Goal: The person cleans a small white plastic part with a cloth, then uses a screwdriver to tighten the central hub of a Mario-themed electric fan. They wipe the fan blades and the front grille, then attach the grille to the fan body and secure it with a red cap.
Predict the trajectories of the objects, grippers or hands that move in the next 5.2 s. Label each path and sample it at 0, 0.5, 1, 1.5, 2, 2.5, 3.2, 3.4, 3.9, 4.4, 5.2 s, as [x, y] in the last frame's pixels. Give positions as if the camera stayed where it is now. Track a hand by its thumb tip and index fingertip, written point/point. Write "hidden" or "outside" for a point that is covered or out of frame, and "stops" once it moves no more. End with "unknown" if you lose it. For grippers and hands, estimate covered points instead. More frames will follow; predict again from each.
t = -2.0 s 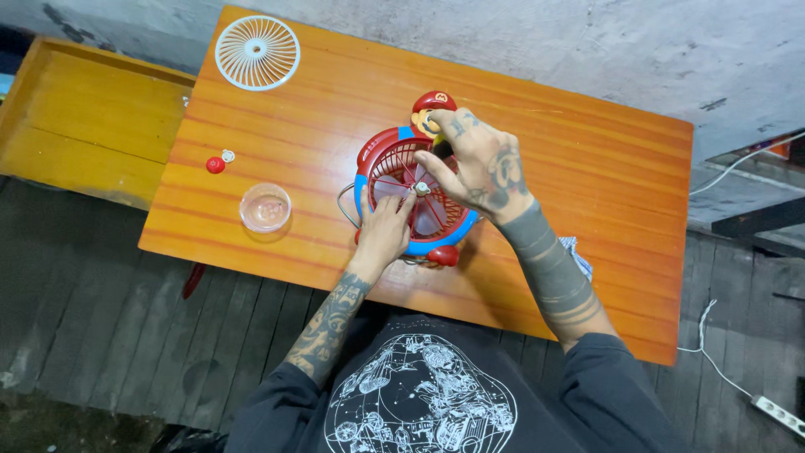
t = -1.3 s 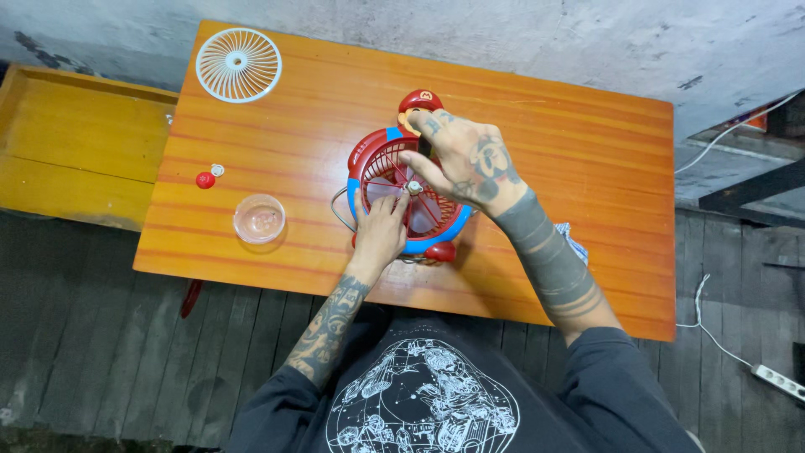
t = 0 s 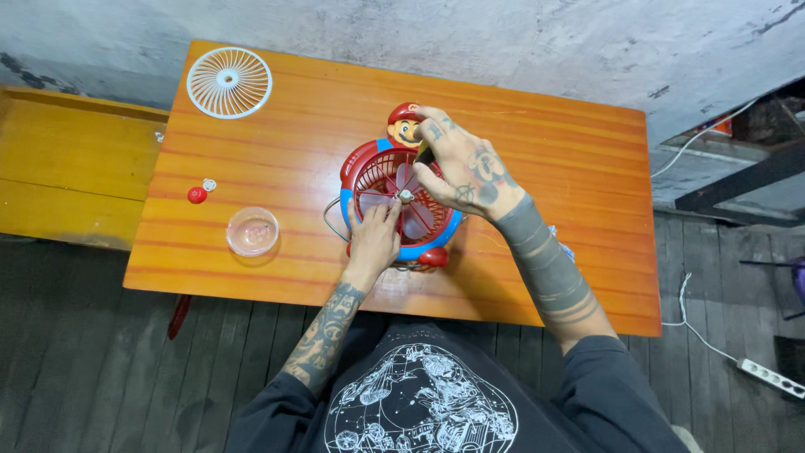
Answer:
yellow and black screwdriver: [421, 155] [434, 160] [521, 201] [516, 234] [519, 232] [501, 236] stops
small white plastic nut: [209, 185] [209, 185] [209, 185] [209, 185] [209, 185] [209, 185] [209, 185] [209, 185] [209, 185] [225, 193] [239, 183]
left hand: [393, 232]/[396, 198] [394, 234]/[394, 204] [458, 262]/[477, 237] [511, 275]/[519, 248] [543, 303]/[564, 276] [577, 392]/[605, 387] [273, 268]/[258, 252] [217, 246]/[206, 231] [209, 210]/[192, 189] [213, 204]/[197, 185] [234, 183]/[237, 174]
right hand: [417, 165]/[417, 128] [410, 153]/[430, 147] [526, 234]/[546, 228] [514, 261]/[523, 249] [506, 263]/[533, 240] [486, 274]/[503, 247] [393, 274]/[394, 258] [328, 269]/[322, 256] [222, 197]/[220, 188] [218, 196]/[211, 178] [227, 178]/[226, 159]

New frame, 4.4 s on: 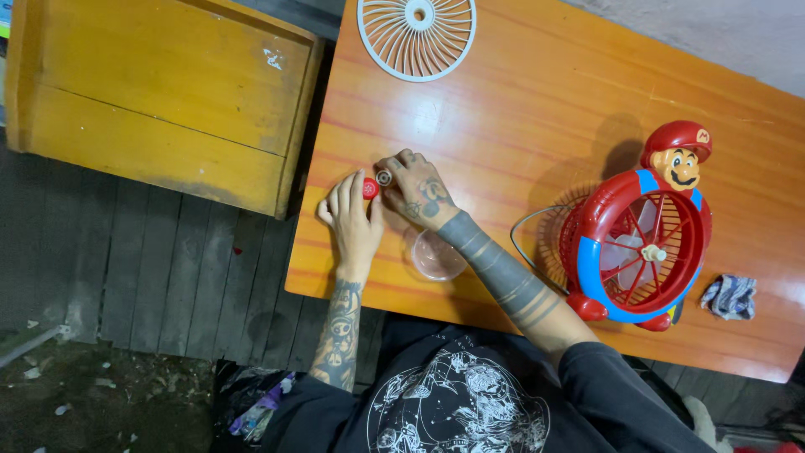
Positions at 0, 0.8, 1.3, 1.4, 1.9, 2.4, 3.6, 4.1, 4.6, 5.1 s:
small white plastic nut: [384, 177] [439, 201] [615, 263] [651, 276] [714, 297] [685, 295] [674, 302] stops
left hand: [378, 198]/[361, 173] [445, 210]/[440, 190] [640, 282]/[637, 262] [678, 295]/[677, 277] [742, 314]/[740, 299] [707, 310]/[709, 297] [727, 331]/[752, 314] [485, 151]/[483, 116] [392, 26]/outside [409, 14]/outside
right hand: [388, 192]/[381, 167] [463, 225]/[467, 201] [674, 304]/[691, 286] [713, 320]/[735, 302] [769, 336]/[784, 316] [732, 331]/[759, 323] [736, 318]/[771, 310] [588, 141]/[624, 107] [439, 30]/outside [427, 6]/outside

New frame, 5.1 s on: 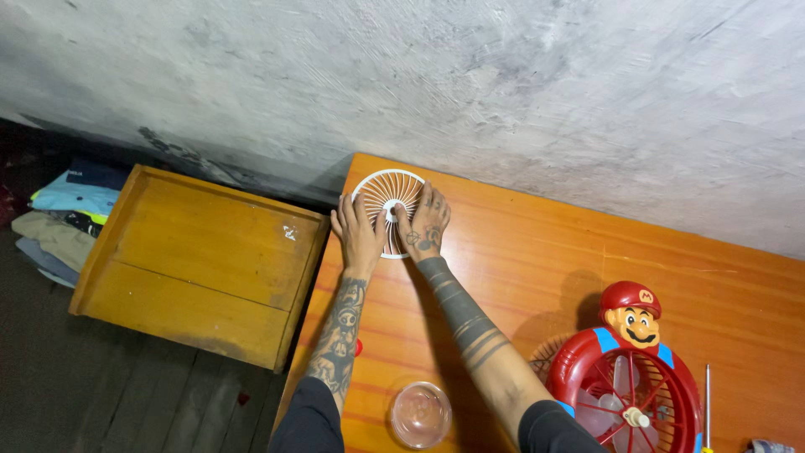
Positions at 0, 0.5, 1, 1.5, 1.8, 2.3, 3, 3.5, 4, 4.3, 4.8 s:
round white fan grille: [392, 213] [397, 221] [527, 289] outside outside outside outside outside outside outside outside
blue and white checked cloth: [767, 448] [767, 448] [767, 448] [767, 448] [767, 448] outside outside outside outside outside outside
left hand: [383, 211]/[358, 193] [373, 207]/[355, 192] [474, 258]/[471, 228] outside outside outside outside outside outside outside outside
right hand: [396, 206]/[428, 181] [424, 196]/[436, 186] [578, 241]/[576, 241] outside outside/[786, 451] outside outside outside outside outside outside

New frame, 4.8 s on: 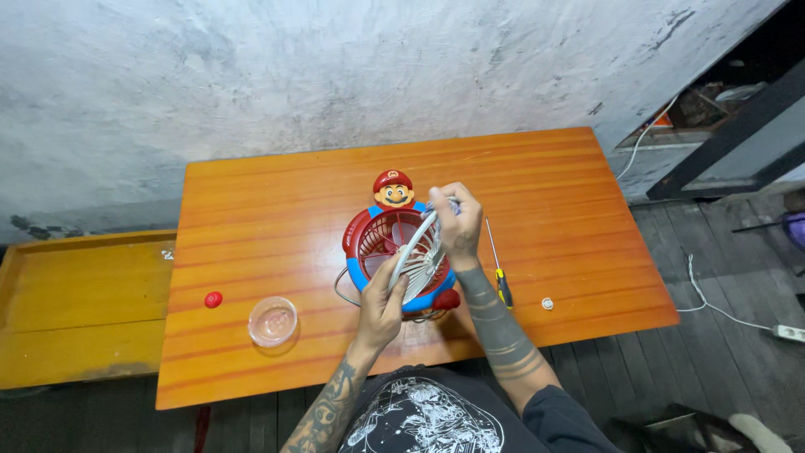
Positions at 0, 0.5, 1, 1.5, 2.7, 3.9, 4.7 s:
round white fan grille: [423, 255] [414, 265] [437, 259] [424, 258] [426, 266] [403, 245] [410, 251]
blue and white checked cloth: [447, 206] [447, 215] [424, 258] [461, 208] [460, 215] [404, 252] [429, 267]
left hand: [405, 277]/[406, 251] [397, 286]/[399, 261] [407, 283]/[415, 263] [405, 284]/[409, 264] [407, 285]/[410, 271] [361, 255]/[382, 235] [379, 270]/[385, 246]
right hand: [435, 192]/[434, 204] [445, 199]/[440, 214] [402, 243]/[414, 248] [454, 189]/[451, 204] [441, 200]/[442, 215] [412, 264]/[392, 250] [436, 267]/[420, 256]

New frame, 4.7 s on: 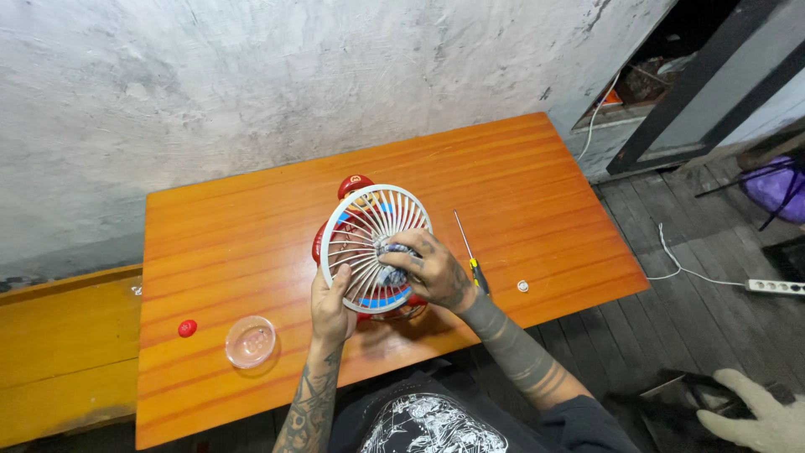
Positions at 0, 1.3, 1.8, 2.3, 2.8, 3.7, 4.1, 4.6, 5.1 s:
round white fan grille: [376, 248] [448, 241] [446, 221] [467, 220] [446, 224] [430, 237] [409, 234] [405, 232] [373, 214]
blue and white checked cloth: [394, 262] [497, 246] [510, 245] [510, 286] [478, 264] [430, 270] [425, 224] [416, 200] [374, 243]
left hand: [346, 270]/[352, 246] [444, 290]/[412, 251] [448, 274]/[416, 242] [444, 253]/[435, 227] [411, 268]/[424, 238] [402, 291]/[399, 260] [413, 285]/[402, 260] [406, 278]/[394, 249] [363, 263]/[351, 233]
right hand: [402, 261]/[383, 251] [488, 241]/[489, 218] [498, 257]/[498, 237] [502, 292]/[496, 278] [472, 272]/[464, 254] [427, 281]/[411, 268] [417, 234]/[409, 212] [410, 210]/[400, 185] [379, 242]/[358, 230]

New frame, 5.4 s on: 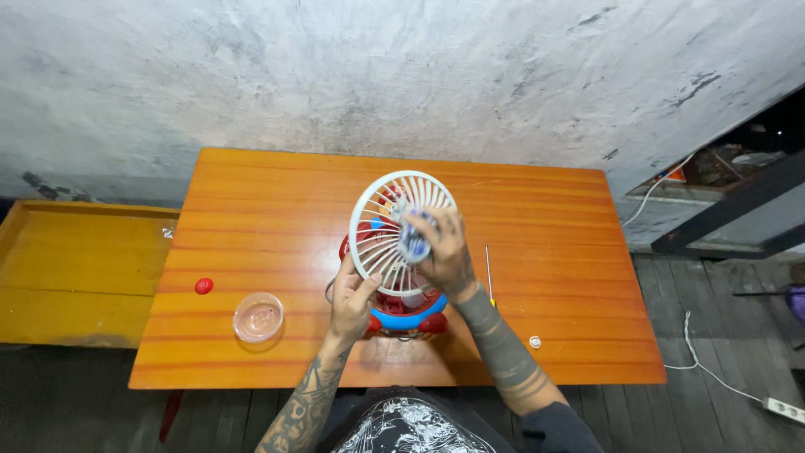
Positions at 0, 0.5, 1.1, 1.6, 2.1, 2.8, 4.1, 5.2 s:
round white fan grille: [401, 233] [390, 231] [405, 280] [391, 278] [390, 263] [385, 259] [414, 271] [479, 278]
blue and white checked cloth: [416, 235] [407, 251] [432, 211] [415, 250] [403, 255] [417, 241] [414, 310] [472, 282]
left hand: [378, 277]/[376, 244] [361, 274]/[363, 238] [377, 287]/[388, 276] [356, 267]/[367, 256] [345, 264]/[354, 249] [338, 274]/[343, 257] [368, 269]/[376, 256] [442, 314]/[441, 283]
right hand: [404, 245]/[408, 216] [399, 245]/[403, 222] [412, 206]/[419, 203] [407, 249]/[406, 231] [414, 265]/[402, 235] [417, 268]/[403, 244] [415, 333]/[402, 315] [479, 292]/[462, 270]

